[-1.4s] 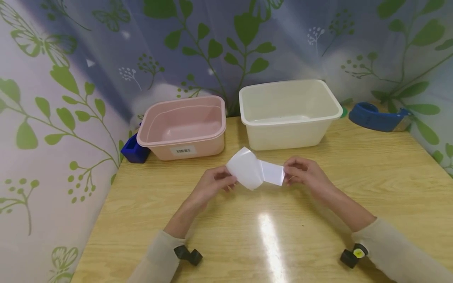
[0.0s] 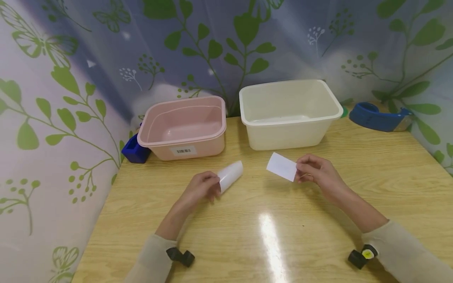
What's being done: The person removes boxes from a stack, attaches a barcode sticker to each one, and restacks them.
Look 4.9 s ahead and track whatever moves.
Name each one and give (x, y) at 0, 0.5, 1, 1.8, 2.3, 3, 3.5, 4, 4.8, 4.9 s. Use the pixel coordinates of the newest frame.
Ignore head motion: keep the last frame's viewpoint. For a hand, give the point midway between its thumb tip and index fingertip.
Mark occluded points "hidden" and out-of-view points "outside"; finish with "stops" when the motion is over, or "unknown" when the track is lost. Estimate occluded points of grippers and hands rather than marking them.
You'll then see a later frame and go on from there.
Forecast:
white barcode sticker: (282, 167) (282, 167) (283, 166) (282, 164) (284, 166) (284, 158) (289, 154) (294, 150) (294, 143) (294, 142)
left hand: (221, 179) (214, 175) (213, 169) (254, 159) (267, 160) (270, 158) (271, 151) (278, 151) (278, 144) (278, 144)
right hand: (292, 164) (292, 164) (293, 163) (294, 160) (295, 162) (296, 161) (300, 156) (304, 150) (304, 144) (304, 143)

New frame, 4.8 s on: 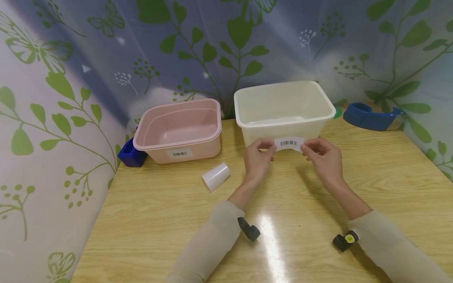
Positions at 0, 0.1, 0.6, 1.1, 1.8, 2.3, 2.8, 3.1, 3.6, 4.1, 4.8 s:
right hand: (299, 145) (298, 144) (297, 142) (296, 142) (296, 141) (296, 140) (297, 139) (294, 136) (295, 138) (296, 135) (295, 139)

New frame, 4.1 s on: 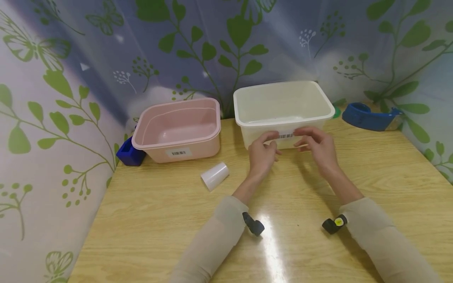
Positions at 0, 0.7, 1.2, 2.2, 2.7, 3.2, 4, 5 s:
left hand: (274, 138) (272, 142) (274, 139) (273, 140) (276, 141) (272, 142) (247, 146) (170, 149)
right hand: (295, 135) (295, 138) (294, 135) (297, 136) (290, 138) (295, 139) (317, 136) (329, 114)

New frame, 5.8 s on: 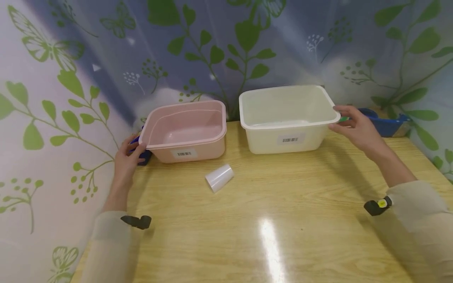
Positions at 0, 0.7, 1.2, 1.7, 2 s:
white barcode sticker: (290, 140) (280, 143) (280, 141) (278, 122) hidden
white plastic box: (288, 119) (282, 125) (283, 123) (280, 102) hidden
right hand: (326, 117) (319, 132) (321, 128) (325, 106) unknown

